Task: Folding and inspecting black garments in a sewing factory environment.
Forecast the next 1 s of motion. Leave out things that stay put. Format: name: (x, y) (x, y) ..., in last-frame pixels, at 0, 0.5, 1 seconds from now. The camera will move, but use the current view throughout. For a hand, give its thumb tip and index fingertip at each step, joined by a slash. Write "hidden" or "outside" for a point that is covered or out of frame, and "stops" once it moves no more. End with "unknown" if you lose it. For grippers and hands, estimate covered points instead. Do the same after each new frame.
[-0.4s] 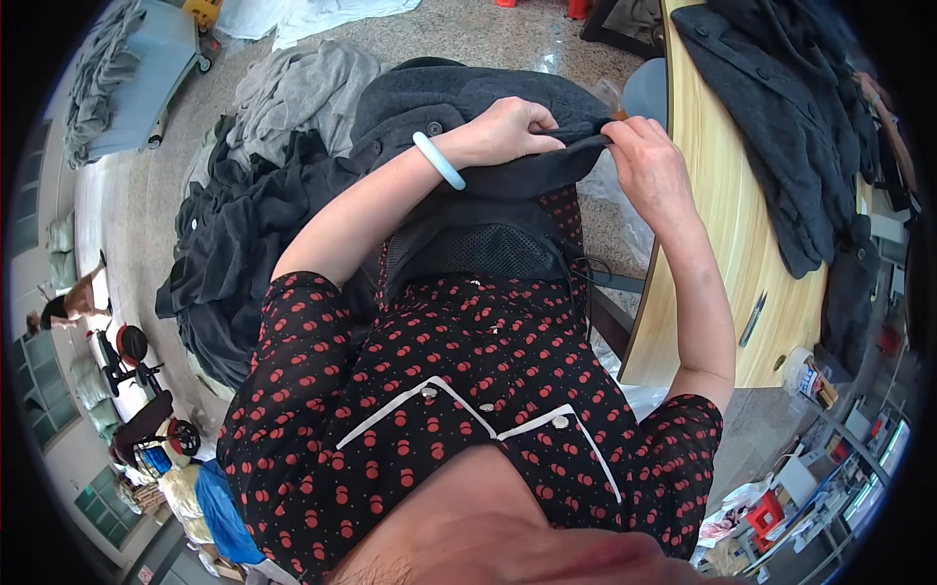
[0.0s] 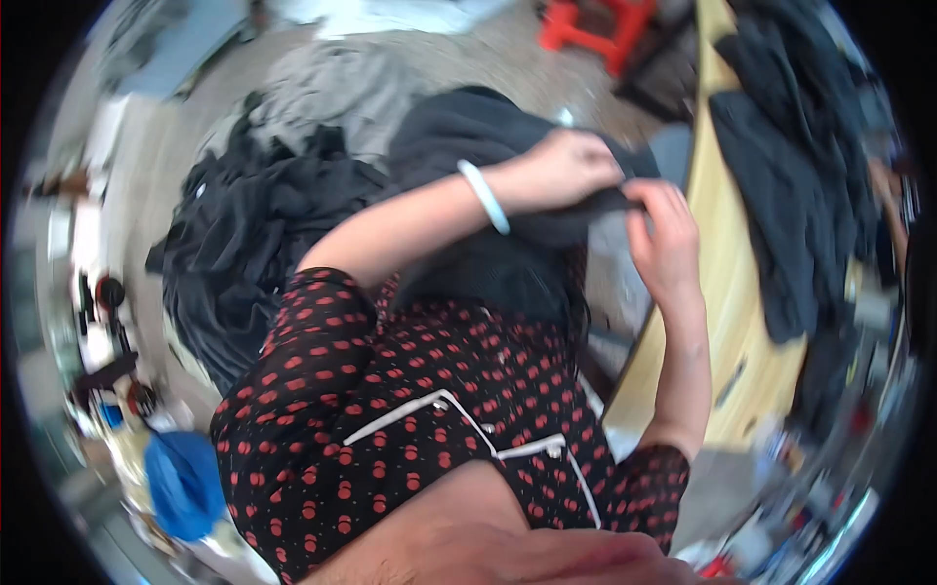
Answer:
dark gray buttoned cardigan: (480, 137) (455, 165) (463, 159)
left hand: (618, 175)/(608, 175) (622, 180)/(613, 178) (618, 214)/(612, 193)
right hand: (642, 213)/(636, 197) (647, 201)/(641, 171) (641, 213)/(639, 186)

